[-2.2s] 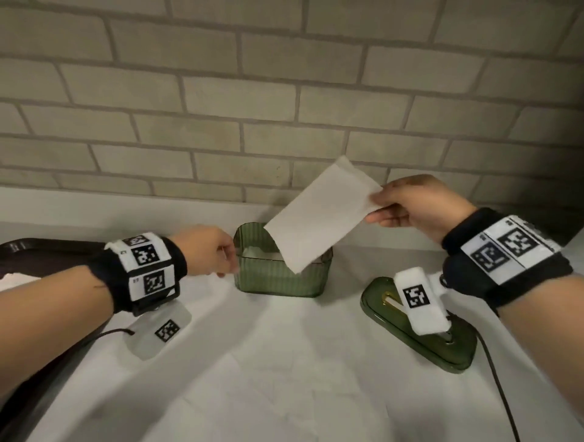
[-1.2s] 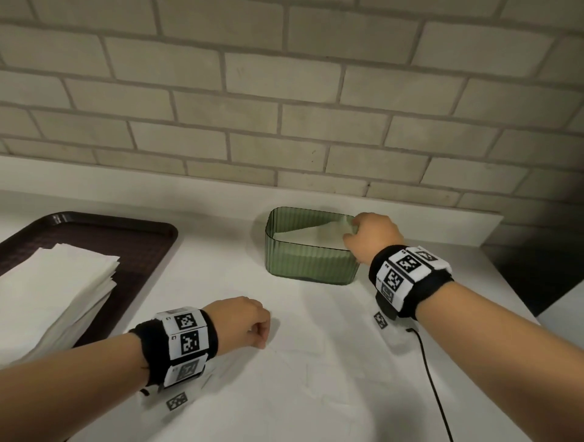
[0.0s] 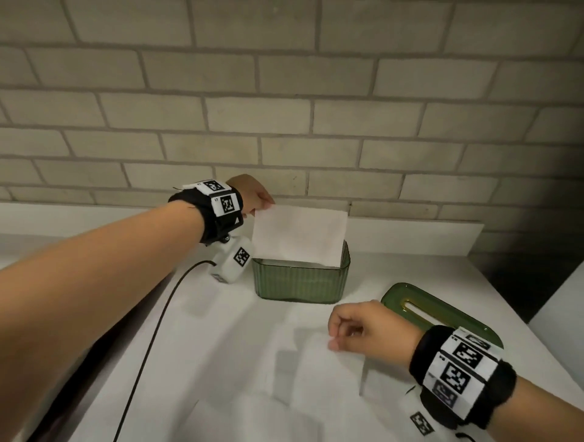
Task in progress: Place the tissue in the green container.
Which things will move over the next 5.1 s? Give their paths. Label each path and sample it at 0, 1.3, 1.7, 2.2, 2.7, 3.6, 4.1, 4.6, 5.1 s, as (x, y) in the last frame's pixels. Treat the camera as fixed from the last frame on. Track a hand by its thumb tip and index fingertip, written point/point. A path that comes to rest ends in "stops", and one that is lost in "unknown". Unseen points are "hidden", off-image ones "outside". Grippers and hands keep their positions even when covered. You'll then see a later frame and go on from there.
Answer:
white folded tissue: (299, 235) (311, 282) (306, 271) (306, 271) (306, 271) hidden hidden hidden hidden
white folded tissue: (328, 375) (394, 333) (407, 330) (385, 286) (314, 238) (298, 266) (298, 266) (298, 266) hidden
white folded tissue: hidden hidden hidden hidden hidden hidden (326, 386) (317, 229) (297, 255)
white folded tissue: hidden hidden hidden hidden hidden (284, 440) (284, 440) (272, 407) (262, 393)
left hand: (270, 203)/(271, 203) (339, 260)/(328, 270) (325, 244)/(315, 255) (314, 239)/(305, 259) (261, 273)/(262, 274) (257, 421)/(261, 390) (254, 418)/(261, 396) (263, 378)/(264, 366) (248, 347)/(255, 333)
right hand: (325, 348)/(333, 343) (422, 295)/(423, 294) (436, 290)/(437, 294) (428, 257)/(424, 257) (353, 230)/(354, 227) (336, 386)/(338, 352) (335, 373)/(346, 359) (354, 225)/(351, 222) (326, 246)/(340, 232)

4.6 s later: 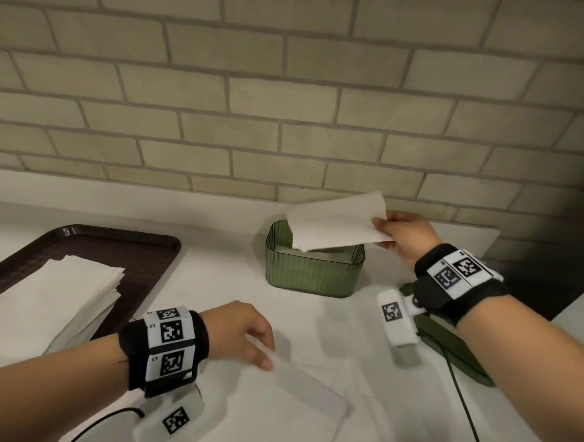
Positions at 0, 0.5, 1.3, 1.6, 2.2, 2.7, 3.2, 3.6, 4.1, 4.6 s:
white folded tissue: (338, 221) (313, 246) (315, 257) (315, 257) (315, 257) (315, 257) (315, 257) (315, 257) hidden hidden
white folded tissue: (283, 396) (273, 381) (267, 356) (287, 310) (284, 289) (287, 281) (278, 270) (271, 273) (316, 243) (319, 246)
left hand: (275, 367)/(276, 355) (260, 335)/(267, 321) (241, 302)/(244, 306) (239, 273)/(245, 276) (244, 243)/(245, 251) (246, 238)/(247, 246) (247, 236)/(248, 244) (259, 230)/(251, 232) (245, 265)/(238, 257) (232, 378)/(239, 355)
right hand: (374, 221)/(371, 218) (342, 240)/(356, 227) (307, 351)/(324, 355) (325, 299)/(322, 303) (326, 306)/(331, 274) (321, 302)/(329, 291) (322, 285)/(320, 299) (305, 287)/(308, 275) (356, 246)/(355, 258) (343, 240)/(348, 243)

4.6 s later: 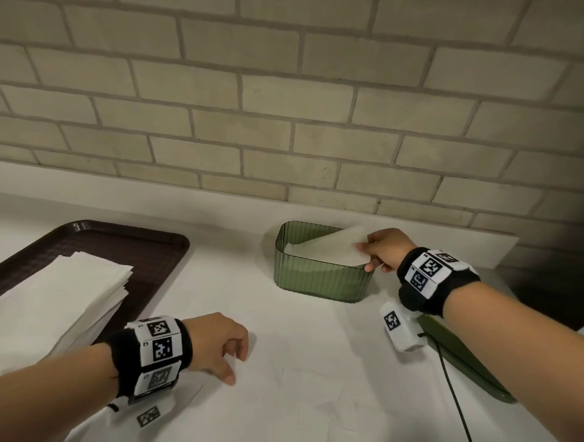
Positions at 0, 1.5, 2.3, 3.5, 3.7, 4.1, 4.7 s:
white folded tissue: hidden (341, 236) (339, 256) hidden hidden (351, 256) (351, 256)
white folded tissue: hidden hidden hidden (470, 324) (470, 328) (474, 297) (470, 301)
left hand: (239, 382)/(246, 359) (304, 213)/(298, 208) (296, 230)/(296, 233) (355, 272)/(357, 261) (347, 272)/(350, 261) (298, 242)/(292, 237) (326, 258)/(315, 257)
right hand: (355, 243)/(360, 247) (367, 235)/(376, 225) (409, 404)/(403, 365) (487, 301)/(479, 305) (489, 307)/(481, 309) (515, 290)/(503, 281) (510, 291)/(497, 283)

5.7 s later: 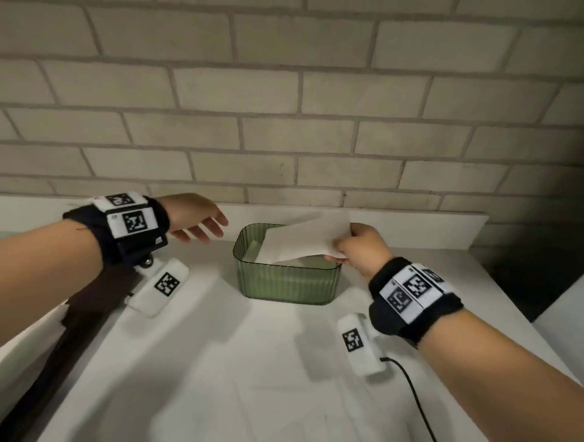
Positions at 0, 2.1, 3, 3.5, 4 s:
white folded tissue: (304, 240) (291, 270) stops
white folded tissue: hidden hidden hidden outside (346, 436)
left hand: (218, 211)/(228, 225) (269, 234)/(269, 236) outside/(273, 429) (281, 428)/(288, 427) (325, 437)/(316, 420)
right hand: (337, 245)/(326, 233) (321, 241)/(331, 250) outside/(369, 419) outside/(363, 426) (363, 393)/(361, 399)

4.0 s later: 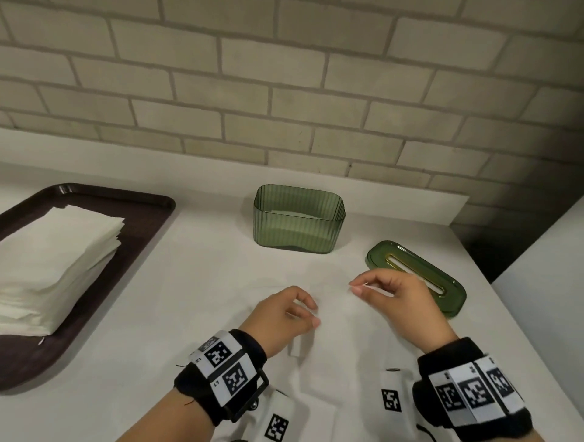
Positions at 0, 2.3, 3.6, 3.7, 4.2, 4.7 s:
white folded tissue: (336, 324) (323, 205) (321, 217) (321, 217) (321, 217) hidden
white folded tissue: hidden hidden (378, 180) (371, 179) (313, 182) (299, 200)
left hand: (321, 318)/(316, 308) (310, 189)/(307, 205) (331, 210)/(315, 213) (326, 206)/(318, 213) (282, 179)/(281, 176) (280, 192)/(279, 182)
right hand: (352, 290)/(350, 291) (370, 414)/(380, 392) (397, 178)/(405, 165) (390, 179)/(399, 166) (335, 190)/(348, 186) (332, 210)/(326, 209)

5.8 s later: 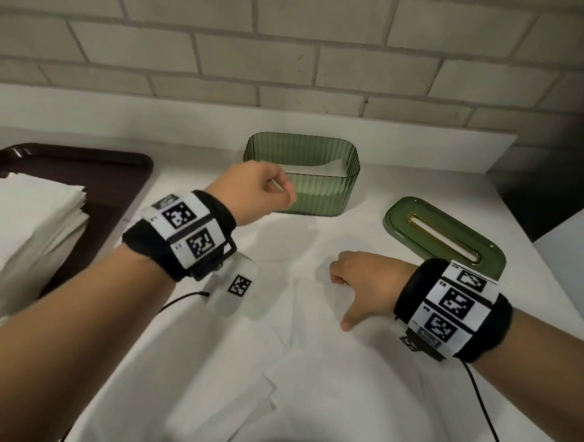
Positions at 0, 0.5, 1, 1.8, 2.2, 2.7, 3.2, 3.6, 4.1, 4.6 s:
white folded tissue: hidden (311, 274) (310, 254) (347, 108) (323, 116) (298, 155) stops
white folded tissue: (333, 351) (342, 342) (333, 325) (327, 302) (327, 302) (327, 302) (327, 302) (327, 302) (342, 297) (363, 145)
left hand: (292, 195)/(295, 196) (319, 286)/(311, 257) (286, 237)/(285, 233) (327, 91)/(333, 73) (286, 124)/(273, 82) (267, 154)/(267, 126) (316, 276)/(310, 241) (312, 251)/(311, 238) (307, 246)/(307, 245) (280, 217)/(293, 213)
right hand: (339, 327)/(338, 287) (342, 271)/(340, 270) (353, 298)/(353, 258) (370, 158)/(344, 181) (351, 143)/(376, 128) (336, 162)/(339, 123) (358, 227)/(349, 229) (330, 304)/(329, 263) (340, 271)/(349, 268) (415, 116)/(417, 120)

